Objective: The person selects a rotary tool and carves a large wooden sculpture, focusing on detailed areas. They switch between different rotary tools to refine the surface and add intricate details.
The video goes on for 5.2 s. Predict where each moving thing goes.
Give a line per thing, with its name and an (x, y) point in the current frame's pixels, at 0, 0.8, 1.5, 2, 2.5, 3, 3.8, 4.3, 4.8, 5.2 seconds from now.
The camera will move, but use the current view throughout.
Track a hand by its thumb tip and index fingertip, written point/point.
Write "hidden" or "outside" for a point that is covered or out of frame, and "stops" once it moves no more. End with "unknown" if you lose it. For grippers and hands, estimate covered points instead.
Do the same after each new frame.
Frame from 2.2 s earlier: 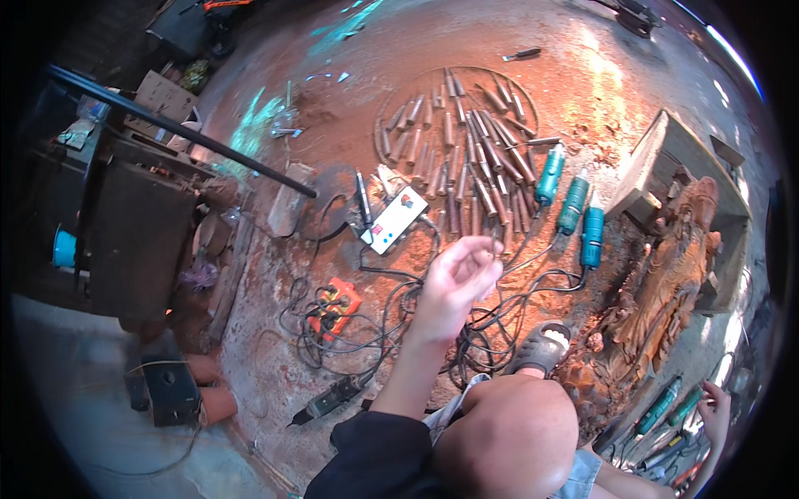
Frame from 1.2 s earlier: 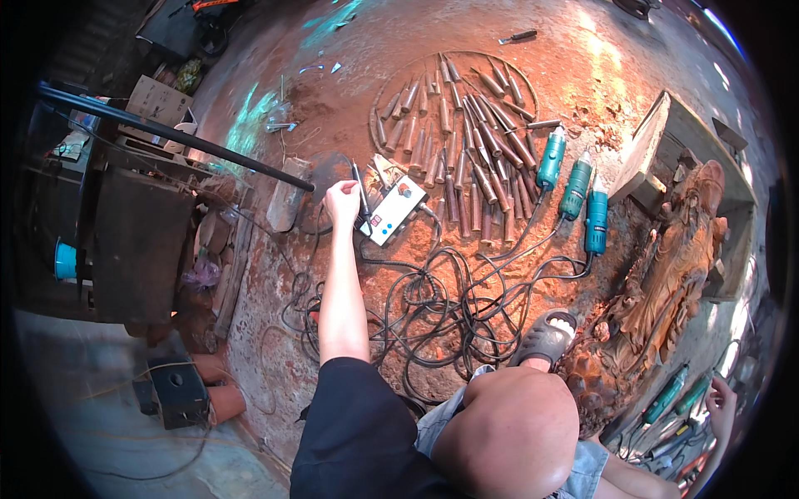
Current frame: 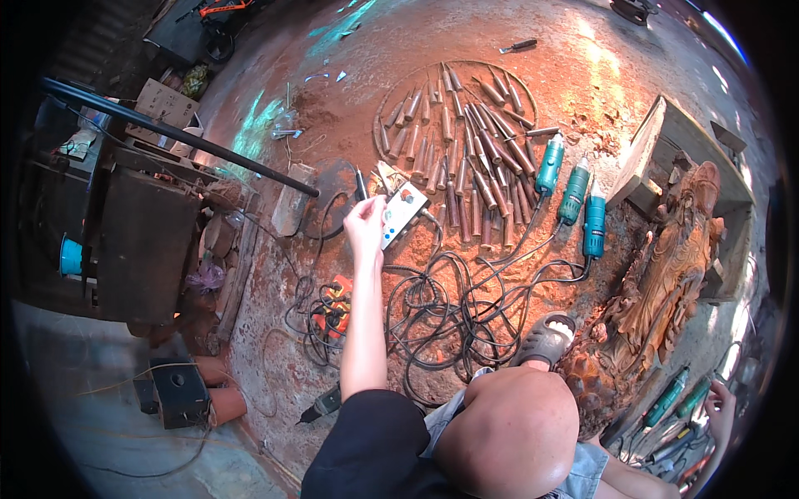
black corded rotary handpiece: (362, 187) (365, 187) (466, 281) (512, 309) (535, 317) (549, 314) (347, 223) (363, 209) (350, 263) (408, 288)
left hand: (379, 197)/(384, 197) (373, 187)/(360, 188) (465, 261)/(478, 251) (526, 270)/(523, 290) (531, 283)/(519, 301) (539, 309)/(536, 322) (354, 208)/(356, 223) (370, 208)/(352, 217) (342, 217)/(342, 226) (451, 258)/(448, 263)
right hand: (711, 407)/(717, 385) (709, 414)/(714, 391) (683, 356)/(683, 328) (511, 332)/(515, 332) (508, 357)/(510, 343) (587, 276)/(580, 277) (505, 358)/(505, 345) (504, 357)/(501, 343) (490, 351)/(487, 341) (514, 310)/(503, 299)

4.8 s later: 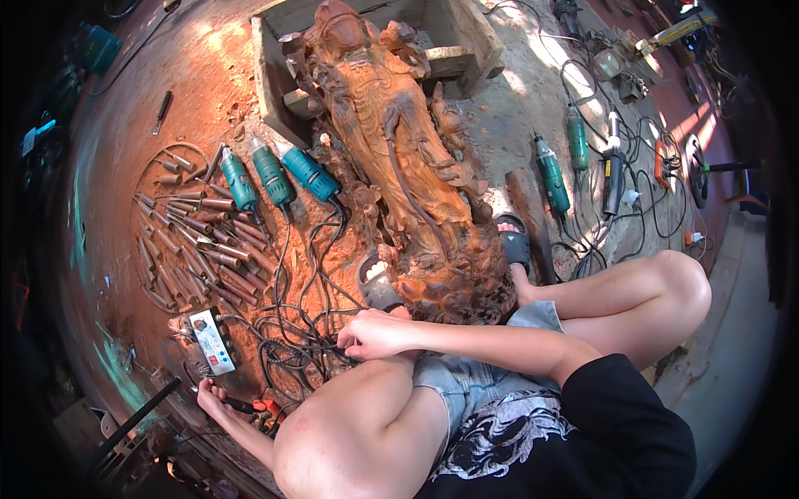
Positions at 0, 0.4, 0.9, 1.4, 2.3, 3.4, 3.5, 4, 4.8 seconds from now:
black corded rotary handpiece: (232, 403) (263, 379) (345, 311) (349, 332) (323, 327) (262, 353) (263, 352) (223, 388) hidden
left hand: (202, 378)/(208, 383) (236, 352)/(239, 356) (350, 300)/(352, 299) (353, 320)/(359, 319) (333, 310)/(335, 309) (270, 345)/(265, 348) (270, 345)/(266, 348) (202, 370)/(204, 370) unknown
right hand: (350, 351)/(342, 346) (297, 334)/(291, 330) (346, 280)/(346, 278) (333, 271)/(330, 282) (326, 300)/(320, 300) (335, 305)/(338, 309) (336, 304)/(339, 308) (339, 307)/(340, 308) (357, 172)/(347, 170)

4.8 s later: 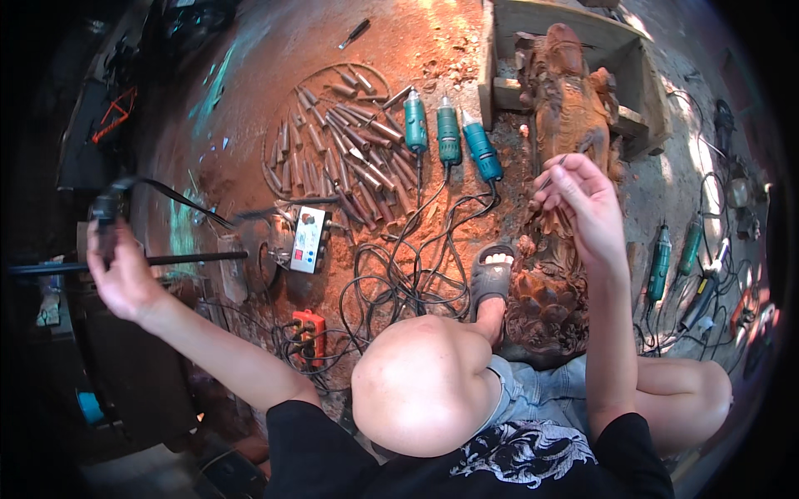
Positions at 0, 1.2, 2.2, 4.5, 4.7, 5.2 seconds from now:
black corded rotary handpiece: (105, 227) (607, 220) (591, 178) hidden hidden (749, 319)
small metal carving bit: (547, 183) (659, 188) (581, 85) hidden hidden hidden
left hand: (96, 239)/(95, 221) (635, 233)/(625, 207) (609, 105)/(613, 132) (278, 158)/(282, 154) (334, 273)/(330, 273) (339, 276)/(326, 265)
right hand: (557, 169)/(549, 164) (665, 188)/(656, 184) (591, 195)/(559, 175) (769, 281)/(757, 228) (768, 295)/(762, 251) unknown

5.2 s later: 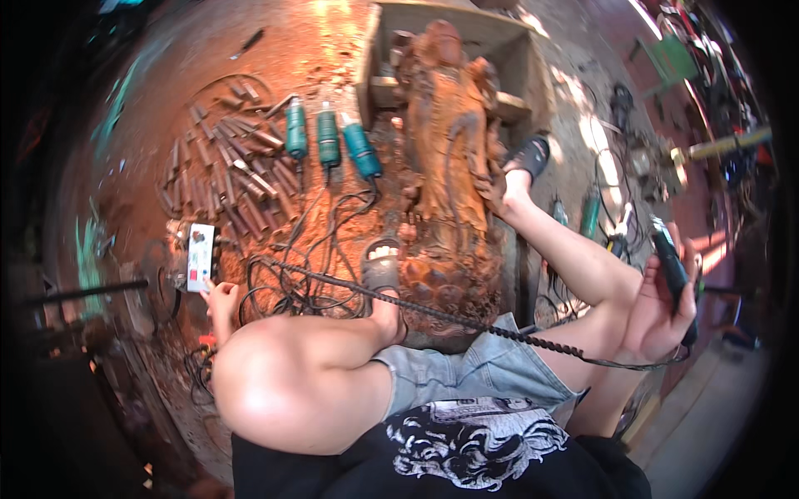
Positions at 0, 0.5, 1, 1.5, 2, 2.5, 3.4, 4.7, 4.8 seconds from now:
black corded rotary handpiece: (673, 274) (561, 282) (529, 282) (526, 273) (520, 270) (515, 269) (518, 271) stops
left hand: (240, 286)/(227, 276) (487, 316)/(491, 301) (511, 280)/(513, 276) (500, 258)/(506, 272) (498, 254)/(499, 273) (495, 239)/(496, 274) (496, 245)/(497, 279) (506, 267)/(526, 286) (506, 271)/(528, 287)
right hand: (696, 289)/(687, 239) (551, 290)/(533, 264) (516, 281)/(505, 260) (506, 273)/(495, 256) (497, 272)/(493, 252) stops

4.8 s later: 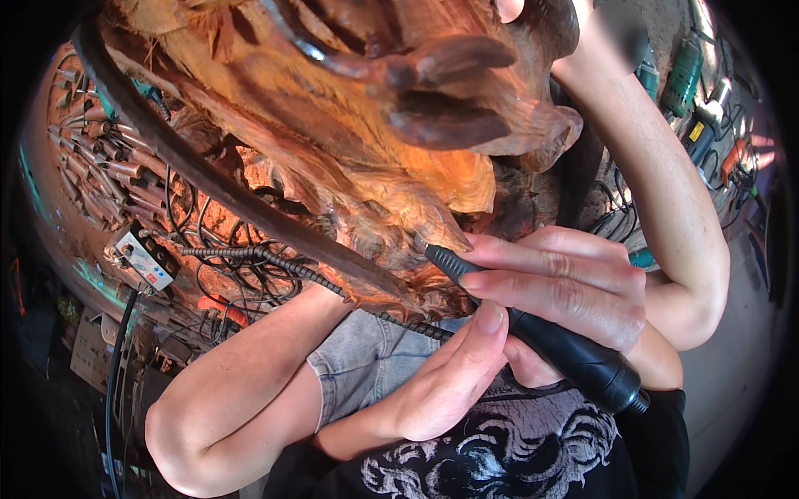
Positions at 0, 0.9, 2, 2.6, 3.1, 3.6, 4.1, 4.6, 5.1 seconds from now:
black corded rotary handpiece: (539, 332) (541, 333) (541, 333) (547, 332) (545, 332) (544, 331) (546, 331) (549, 333) (556, 333)
left hand: (511, 314)/(565, 276) (510, 322)/(575, 287) (503, 314)/(562, 271) (512, 318)/(567, 271) (502, 310)/(557, 267) (506, 316)/(559, 267) (507, 317)/(559, 268) (508, 324)/(557, 271) (515, 332)/(558, 277)
right hand: (483, 343)/(477, 272) (492, 348)/(480, 276) (495, 338)/(480, 269) (500, 338)/(485, 270) (497, 336)/(482, 273) (493, 337)/(480, 270) (490, 343)/(483, 273) (492, 336)/(486, 275) (503, 340)/(493, 277)

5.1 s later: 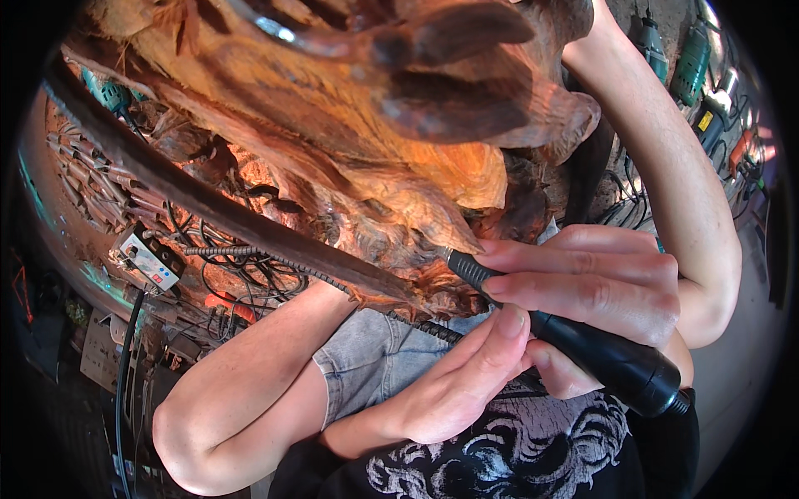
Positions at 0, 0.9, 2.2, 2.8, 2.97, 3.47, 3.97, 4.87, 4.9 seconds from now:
black corded rotary handpiece: (567, 336) (563, 339) (570, 338) (573, 336) (574, 340) (576, 340) (577, 341) (582, 380) (581, 383)
left hand: (525, 339)/(568, 273) (518, 299)/(560, 249) (507, 309)/(553, 259) (528, 328)/(552, 246) (527, 326)/(559, 254) (514, 305)/(560, 258) (518, 312)/(560, 257) (550, 354)/(599, 280) (550, 357)/(607, 286)
right hand: (512, 344)/(502, 278) (510, 355)/(508, 280) (515, 344)/(512, 283) (525, 358)/(523, 281) (527, 360)/(527, 281) (527, 354)/(527, 282) (533, 352)/(529, 279) (554, 391)/(554, 340) (555, 398)/(557, 349)

